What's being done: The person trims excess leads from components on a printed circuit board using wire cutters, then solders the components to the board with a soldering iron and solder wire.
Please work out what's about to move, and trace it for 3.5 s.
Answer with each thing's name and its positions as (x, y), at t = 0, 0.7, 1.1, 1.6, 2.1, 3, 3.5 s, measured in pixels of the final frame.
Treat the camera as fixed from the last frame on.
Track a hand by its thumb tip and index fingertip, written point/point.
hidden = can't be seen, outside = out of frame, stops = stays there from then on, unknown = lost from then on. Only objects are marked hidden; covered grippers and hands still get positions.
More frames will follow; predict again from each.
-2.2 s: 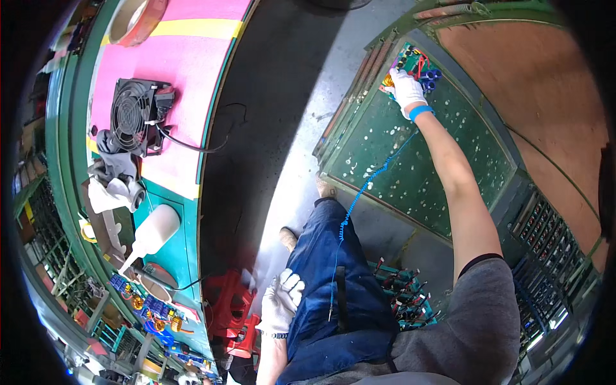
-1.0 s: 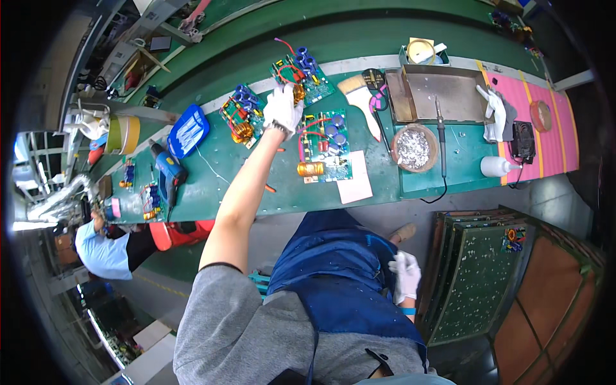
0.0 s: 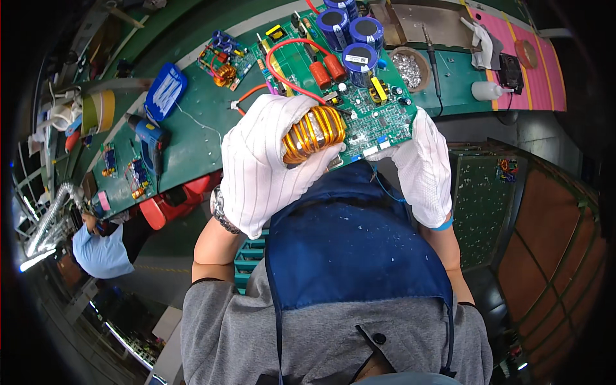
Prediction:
green circuit board with copper coil and yellow tape strips: (337, 91) (298, 113) (290, 124) (314, 120) (284, 114) (254, 128) (157, 201)
orange-handled wire cutters: (246, 100) (246, 100) (246, 100) (246, 100) (246, 100) (243, 109) (241, 113)
left hand: (332, 147)/(314, 106) (319, 193)/(299, 154) (316, 196)/(282, 161) (317, 173)/(290, 145) (314, 178)/(315, 153) (295, 183)/(299, 159) (205, 216)/(209, 200)
right hand: (403, 138)/(409, 103) (384, 155)/(394, 116) (394, 136)/(381, 112) (369, 143)/(359, 122) (345, 143)/(355, 99) (312, 136)/(305, 97) (252, 128)/(242, 93)

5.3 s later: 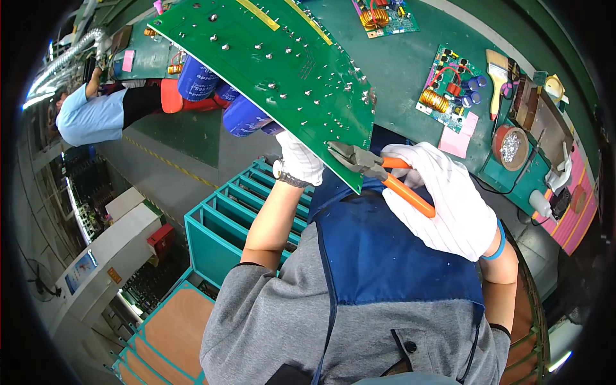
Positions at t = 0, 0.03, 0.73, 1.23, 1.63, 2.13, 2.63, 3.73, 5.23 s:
green circuit board with copper coil and yellow tape strips: (284, 77) (284, 77) (320, 82) (348, 95) (355, 98) (335, 89) (364, 86) (470, 194) (480, 175)
orange-handled wire cutters: (380, 170) (380, 170) (415, 141) (400, 130) (403, 135) hidden hidden (386, 81) (386, 81)
left hand: (299, 113)/(313, 100) (299, 113)/(313, 100) (360, 135)/(351, 112) (364, 154)/(374, 136) (365, 169)/(375, 150) (364, 158)/(360, 124) (375, 164)/(376, 129) (464, 146)/(478, 141) (466, 121)/(484, 118)
right hand: (396, 197)/(404, 161) (398, 197)/(405, 162) (435, 165)/(437, 118) (438, 155)/(435, 104) (441, 154)/(435, 109) (386, 96)/(399, 88) (423, 116)/(399, 98) (488, 236)/(502, 208) (506, 223)/(517, 195)

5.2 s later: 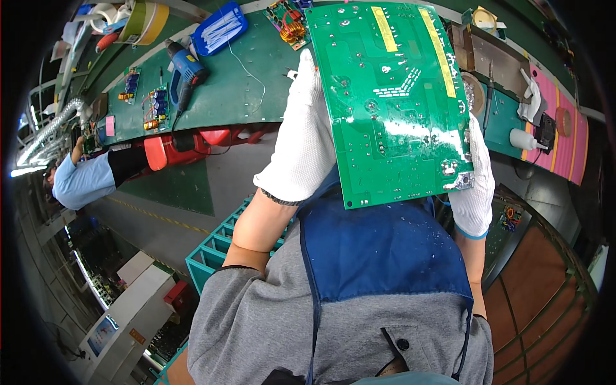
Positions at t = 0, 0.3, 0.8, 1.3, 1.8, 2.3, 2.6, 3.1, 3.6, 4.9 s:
left hand: (312, 56)/(357, 52) (306, 60)/(345, 53) (305, 61)/(344, 55) (303, 65)/(345, 58) (303, 72)/(345, 63) (300, 76)/(341, 63) (296, 71)/(340, 64) (300, 75)/(337, 62) (303, 74)/(337, 57) (311, 67)/(351, 62)
right hand: (465, 151)/(463, 118) (466, 152)/(462, 118) (466, 154)/(464, 121) (458, 160)/(462, 128) (459, 151)/(449, 126) (458, 151)/(445, 124) (461, 147)/(438, 123) unknown

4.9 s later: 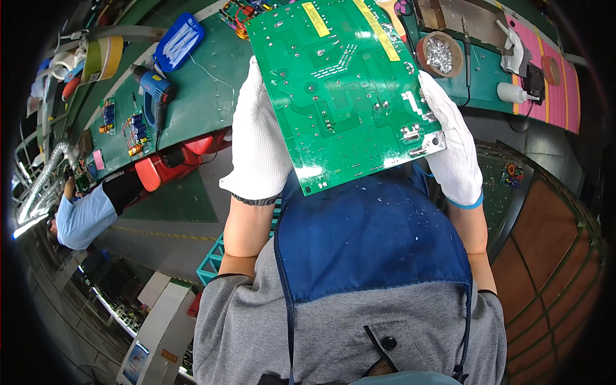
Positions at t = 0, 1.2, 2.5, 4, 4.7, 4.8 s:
green circuit board with copper coil and yellow tape strips: (345, 91) (339, 94) (337, 98) (328, 76) (392, 138) (391, 137)
left hand: (250, 62)/(296, 45) (257, 68)/(299, 53) (217, 78)/(280, 52) (223, 126)/(271, 81) (266, 123)/(320, 112) (270, 126)/(322, 115)
right hand: (419, 121)/(416, 82) (420, 119)/(401, 79) (430, 138)/(407, 86) (413, 108)/(409, 84) (479, 120)/(447, 86) (482, 119)/(448, 89)

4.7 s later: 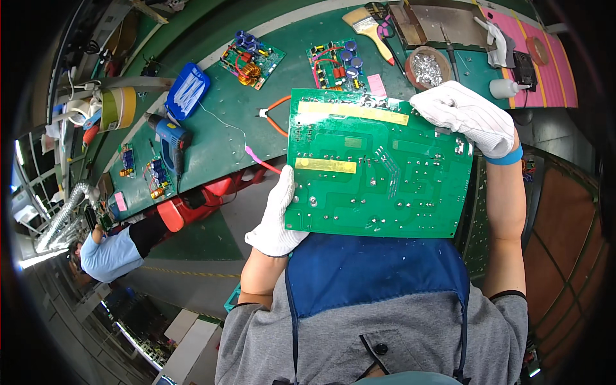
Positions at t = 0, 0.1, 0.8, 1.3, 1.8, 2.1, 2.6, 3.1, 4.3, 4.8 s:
green circuit board with copper coil and yellow tape strips: (377, 166) (377, 164) (380, 166) (386, 166) (397, 145) (405, 91) (417, 78) (422, 87) (425, 184) (445, 201)
green circuit board with copper coil and blue capacitors: hidden hidden hidden hidden outside outside outside outside (304, 20) (304, 20)
left hand: (271, 167)/(315, 152) (275, 170)/(318, 154) (276, 176)/(320, 163) (285, 166)/(323, 150) (312, 126)/(346, 123) (302, 17)/(314, 45) outside (305, 18)/(305, 3) (362, 98)/(383, 108) (372, 96)/(402, 116)
right hand: (454, 131)/(423, 106) (456, 128)/(425, 108) (442, 119)/(424, 108) (456, 119)/(427, 100) (468, 109)/(430, 98) (472, 96)/(453, 80) (466, 106)/(464, 89) (483, 123)/(478, 102) (500, 160)/(467, 149) (526, 184)/(505, 182)

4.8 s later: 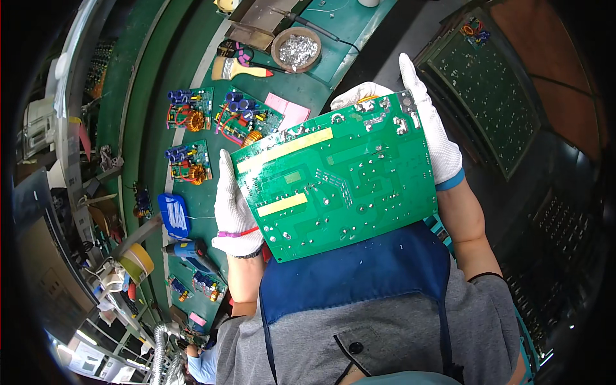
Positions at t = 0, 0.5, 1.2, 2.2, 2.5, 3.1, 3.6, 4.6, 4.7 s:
green circuit board with copper coil and yellow tape strips: (337, 175) (339, 173) (333, 164) (331, 165) (325, 168) (304, 172) (267, 167) (490, 77) (513, 77)
left hand: (219, 158)/(258, 141) (219, 161)/(253, 144) (220, 151)/(249, 138) (221, 153)/(254, 139) (220, 157)/(255, 141) (202, 167)/(236, 149) (182, 161)/(205, 145) (425, 28)/(450, 46) (462, 33)/(480, 51)
right hand: (428, 61)/(375, 99) (404, 99)/(391, 57) (391, 73)/(369, 49) (383, 73)/(360, 52) (378, 74)/(353, 55) (350, 64)/(309, 86) (326, 49)/(277, 98) (536, 71)/(494, 52) (549, 73)/(515, 57)

